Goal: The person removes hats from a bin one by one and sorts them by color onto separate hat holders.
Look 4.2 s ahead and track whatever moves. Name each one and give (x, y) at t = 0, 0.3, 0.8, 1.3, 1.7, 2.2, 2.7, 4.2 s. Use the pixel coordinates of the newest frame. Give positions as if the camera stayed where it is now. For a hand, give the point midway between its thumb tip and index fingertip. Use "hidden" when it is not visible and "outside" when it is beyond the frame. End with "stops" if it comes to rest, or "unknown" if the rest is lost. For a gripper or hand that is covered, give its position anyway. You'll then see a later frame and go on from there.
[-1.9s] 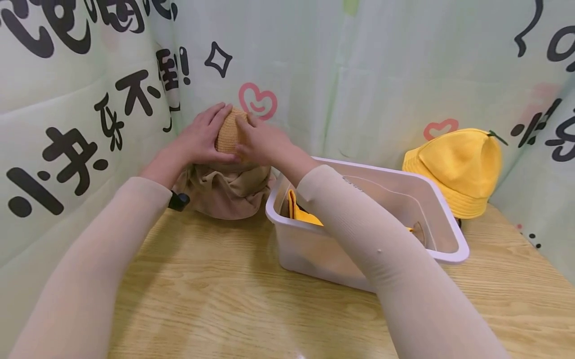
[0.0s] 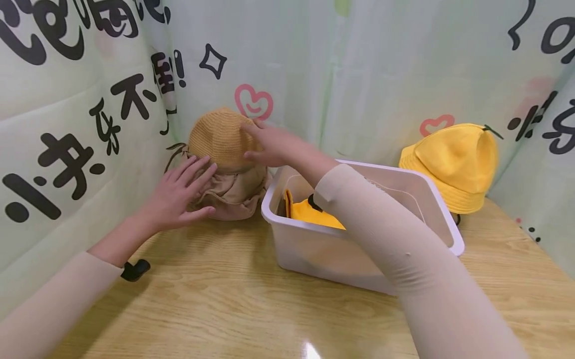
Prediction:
left hand: (227, 189) (243, 178) (288, 183) (305, 189) (304, 190) (306, 197) (305, 195) unknown
right hand: (251, 142) (261, 139) (293, 139) (325, 153) (321, 164) (317, 176) (315, 185) (323, 203)

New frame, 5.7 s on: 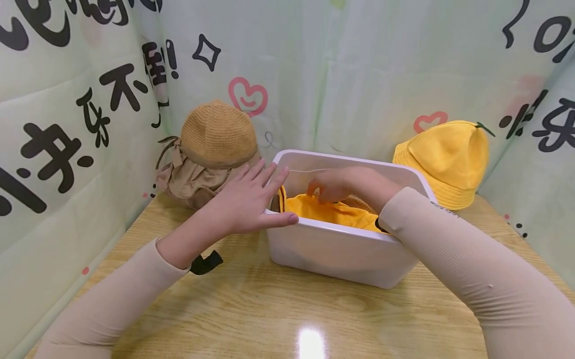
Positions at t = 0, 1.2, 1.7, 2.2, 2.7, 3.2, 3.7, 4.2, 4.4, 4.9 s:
yellow bucket hat with green sprout: (332, 213) (332, 213) (332, 213) (332, 213) (331, 203) (334, 196) (336, 187) (342, 171) (346, 164) (357, 151)
right hand: (320, 201) (327, 206) (328, 208) (327, 203) (331, 185) (340, 171) (346, 156) (350, 137) (355, 129) (372, 111)

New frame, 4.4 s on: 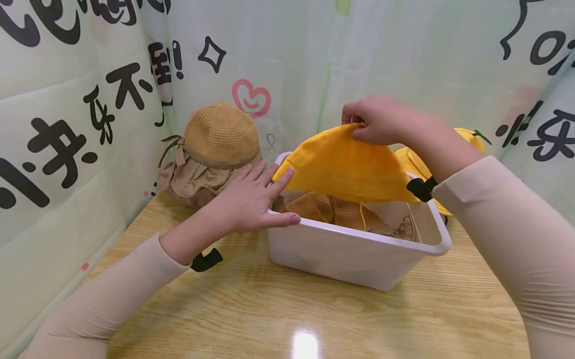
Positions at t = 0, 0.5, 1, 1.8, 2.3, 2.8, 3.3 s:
yellow bucket hat with green sprout: (348, 167) (358, 154) (372, 144) (390, 138) (395, 138) (406, 136) (422, 132)
right hand: (357, 133) (374, 116) (390, 104) (416, 97) (422, 97) (436, 95) (456, 88)

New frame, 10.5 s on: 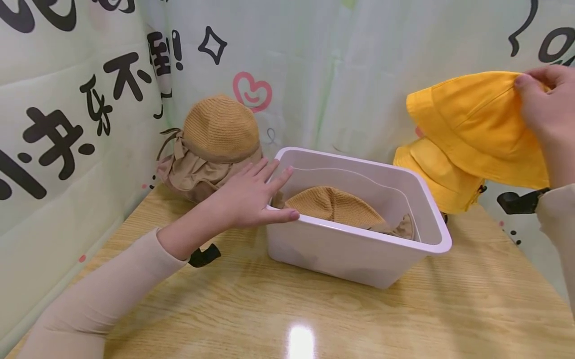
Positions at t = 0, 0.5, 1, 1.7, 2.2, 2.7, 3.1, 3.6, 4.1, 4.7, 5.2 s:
yellow bucket hat with green sprout: (482, 128) (465, 136) (457, 141) (444, 152) (442, 155) (441, 158) (441, 159) (440, 158) (437, 159) (442, 162) (441, 164)
right hand: (520, 78) (499, 91) (485, 97) (468, 113) (466, 118) (463, 121) (471, 112) (474, 121) (467, 123) (463, 134) (461, 134)

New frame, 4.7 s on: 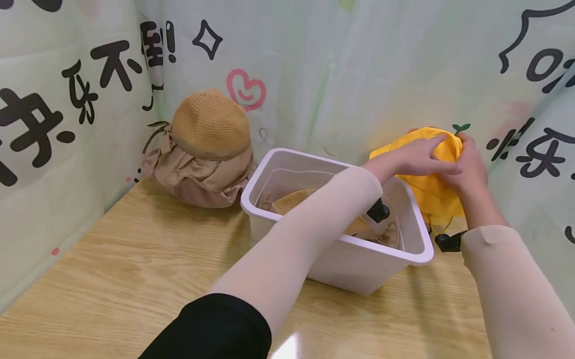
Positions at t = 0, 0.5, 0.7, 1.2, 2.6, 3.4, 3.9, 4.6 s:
left hand: (457, 150) (449, 154) (443, 155) (435, 165) (428, 177) (433, 171) (434, 171) (447, 157)

